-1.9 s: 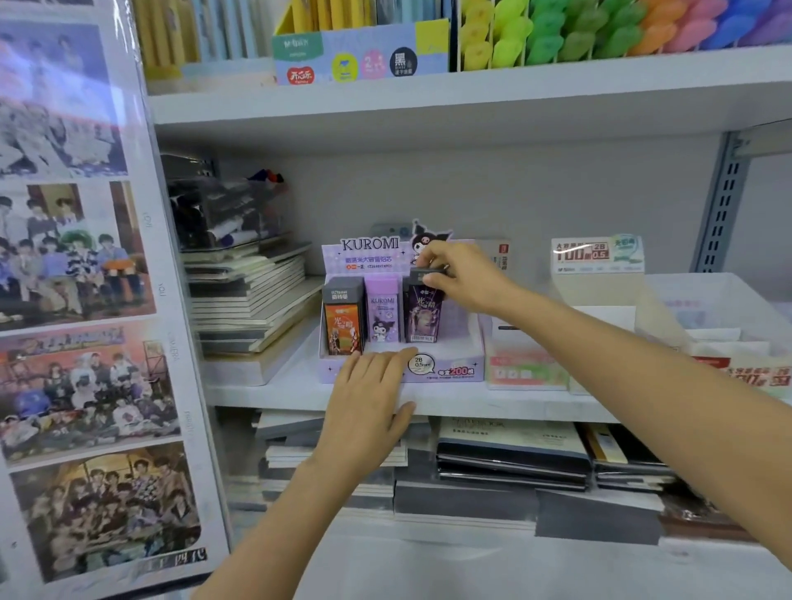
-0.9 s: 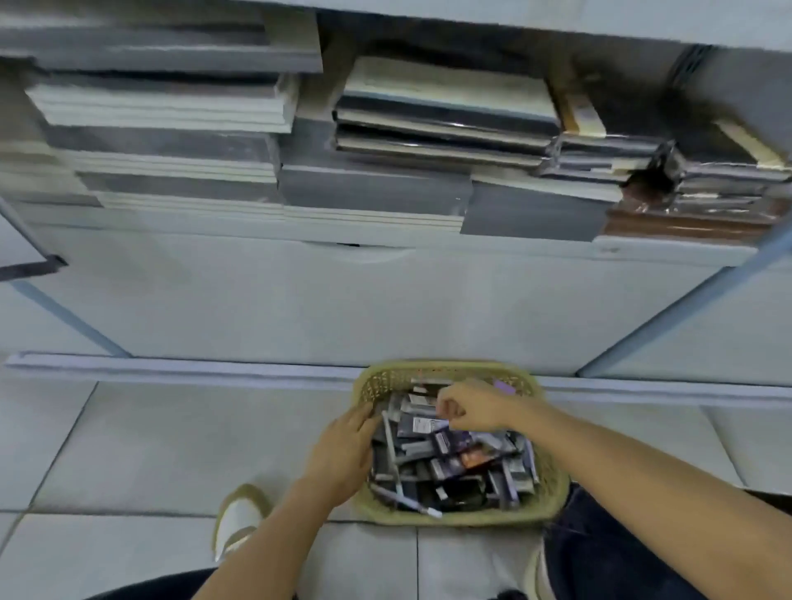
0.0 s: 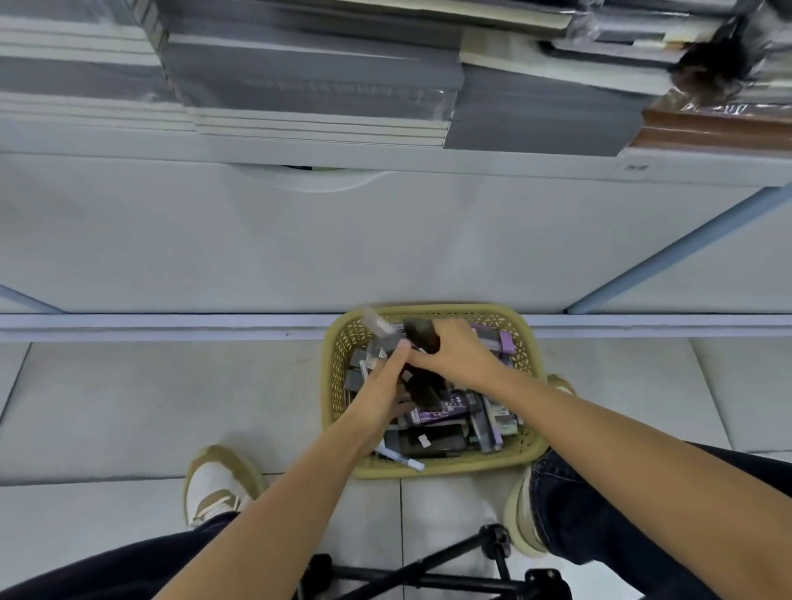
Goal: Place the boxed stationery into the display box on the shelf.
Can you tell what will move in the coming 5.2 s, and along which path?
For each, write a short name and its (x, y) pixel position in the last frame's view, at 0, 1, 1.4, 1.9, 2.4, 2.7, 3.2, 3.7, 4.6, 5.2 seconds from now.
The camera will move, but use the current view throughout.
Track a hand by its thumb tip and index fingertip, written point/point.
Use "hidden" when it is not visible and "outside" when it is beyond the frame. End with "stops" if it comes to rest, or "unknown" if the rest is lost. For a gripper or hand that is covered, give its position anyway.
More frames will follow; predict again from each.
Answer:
dark brown lead box: (423, 365) (384, 353) (369, 362) (374, 354) outside hidden hidden hidden hidden hidden
orange lead box: hidden (364, 370) (353, 383) (361, 373) outside hidden hidden hidden hidden hidden
left hand: (414, 343)/(422, 350) (397, 381)/(401, 385) (384, 387)/(386, 393) (396, 398)/(383, 387) outside unknown
right hand: (400, 351)/(412, 355) (405, 338)/(406, 349) (440, 413)/(434, 386) (426, 397)/(422, 387) outside unknown

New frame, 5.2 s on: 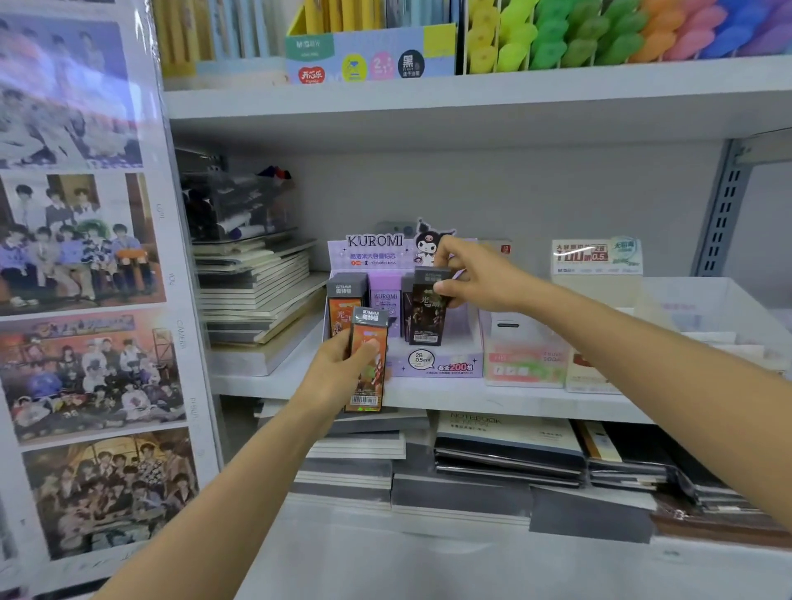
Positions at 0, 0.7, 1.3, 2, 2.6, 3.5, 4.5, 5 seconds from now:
orange lead box: (368, 360) (380, 344) (457, 285) (457, 303) stops
left hand: (374, 339)/(386, 336) (390, 326)/(398, 321) (426, 381)/(425, 334) (422, 380)/(426, 334) (424, 392)/(427, 348) outside outside outside
right hand: (437, 285)/(441, 272) (383, 284)/(376, 261) (453, 259)/(448, 248) (453, 278)/(447, 277) (441, 275)/(442, 282) outside outside outside

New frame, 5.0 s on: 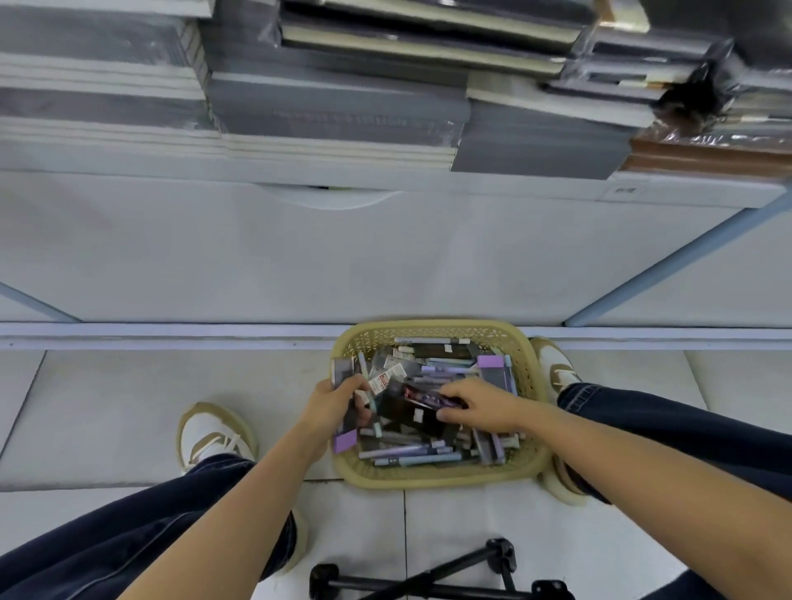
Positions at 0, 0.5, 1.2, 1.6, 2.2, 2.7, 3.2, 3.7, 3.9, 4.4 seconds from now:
dark purple lead box: (428, 397) (406, 239) hidden hidden hidden hidden hidden hidden hidden hidden
orange lead box with black back: (410, 412) (334, 240) hidden hidden hidden hidden hidden hidden hidden hidden
lilac Kuromi lead box: (344, 406) (352, 321) hidden hidden hidden hidden hidden hidden hidden hidden
left hand: (363, 379)/(368, 390) (370, 245)/(377, 245) unknown
right hand: (435, 413)/(439, 417) (416, 268)/(415, 275) unknown

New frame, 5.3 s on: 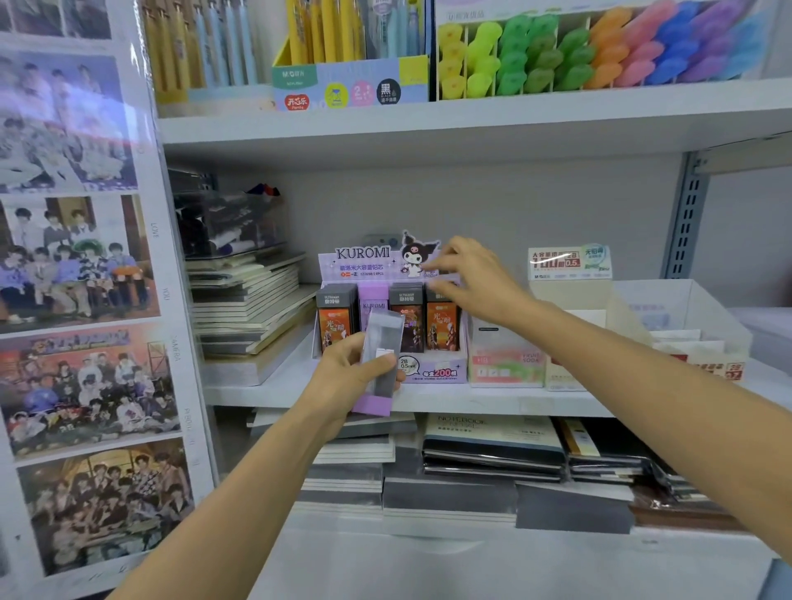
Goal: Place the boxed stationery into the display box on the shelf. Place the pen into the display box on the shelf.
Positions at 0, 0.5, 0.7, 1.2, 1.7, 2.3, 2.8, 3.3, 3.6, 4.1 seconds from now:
lilac Kuromi lead box: (379, 362) (379, 335) (370, 312) (385, 255) (376, 316) stops
left hand: (394, 354)/(397, 344) (347, 316)/(360, 331) (347, 310)/(363, 328) (364, 388)/(356, 341) (363, 406)/(361, 354) (391, 479)/(393, 442) outside outside outside outside
right hand: (426, 279)/(422, 262) (407, 342)/(397, 328) (396, 330)/(388, 334) (394, 234)/(392, 222) (372, 291)/(371, 280) (412, 411)/(403, 416) outside outside outside outside

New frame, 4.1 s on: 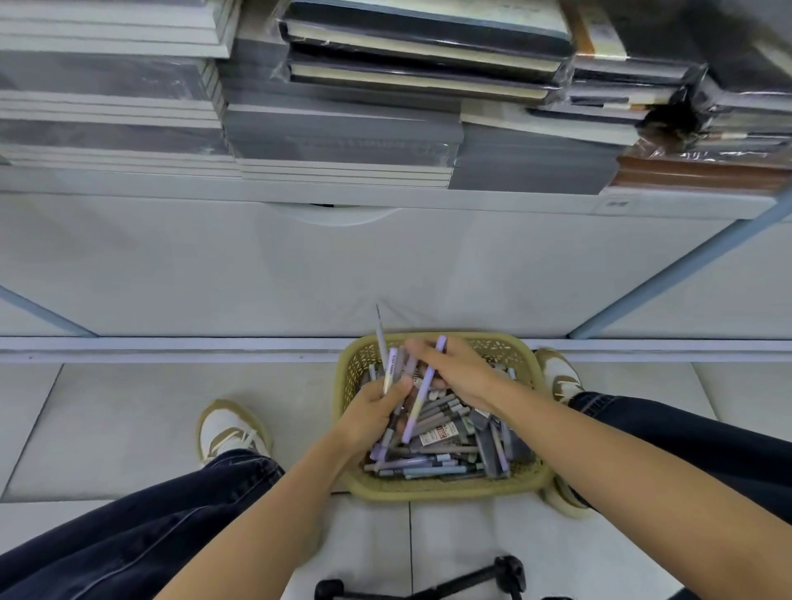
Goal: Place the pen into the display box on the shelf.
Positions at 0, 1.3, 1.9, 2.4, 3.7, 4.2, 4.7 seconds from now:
purple pen: (424, 388) (439, 274) hidden hidden hidden hidden hidden
bunch of pastel and gray pens: (389, 377) (328, 298) hidden hidden hidden hidden hidden
left hand: (411, 373)/(419, 399) (373, 291)/(380, 296) unknown
right hand: (403, 340)/(398, 360) (454, 236)/(440, 264) unknown

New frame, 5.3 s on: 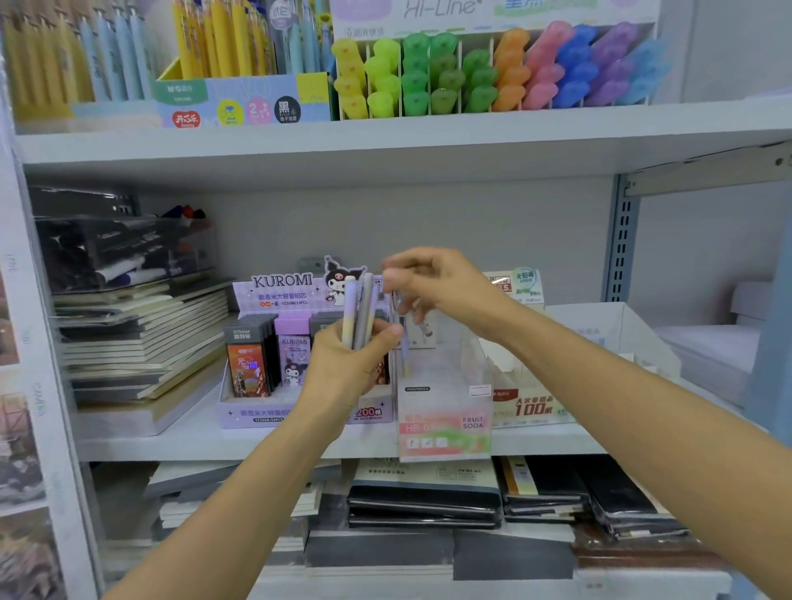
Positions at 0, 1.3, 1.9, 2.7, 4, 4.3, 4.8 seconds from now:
purple pen: (372, 309) (418, 313) (424, 326) (418, 340) stops
gray pen: hidden (370, 277) (385, 315) (408, 314) (432, 332) (434, 341) (434, 341)
gray pen: hidden hidden hidden hidden (380, 309) (379, 307) (400, 287)
bunch of pastel and gray pens: (356, 322) (343, 283) (360, 323) (356, 320) (369, 321) (364, 317) (324, 306)
left hand: (394, 325)/(389, 336) (392, 278)/(390, 291) (385, 324)/(401, 323) (401, 325)/(398, 324) (391, 314)/(409, 319) (388, 310)/(407, 328) (372, 300)/(380, 317)
right hand: (386, 276)/(382, 273) (393, 252)/(386, 251) (426, 283)/(424, 285) (422, 277)/(417, 275) (426, 293)/(428, 286) (421, 276)/(418, 274) (456, 263)/(455, 264)

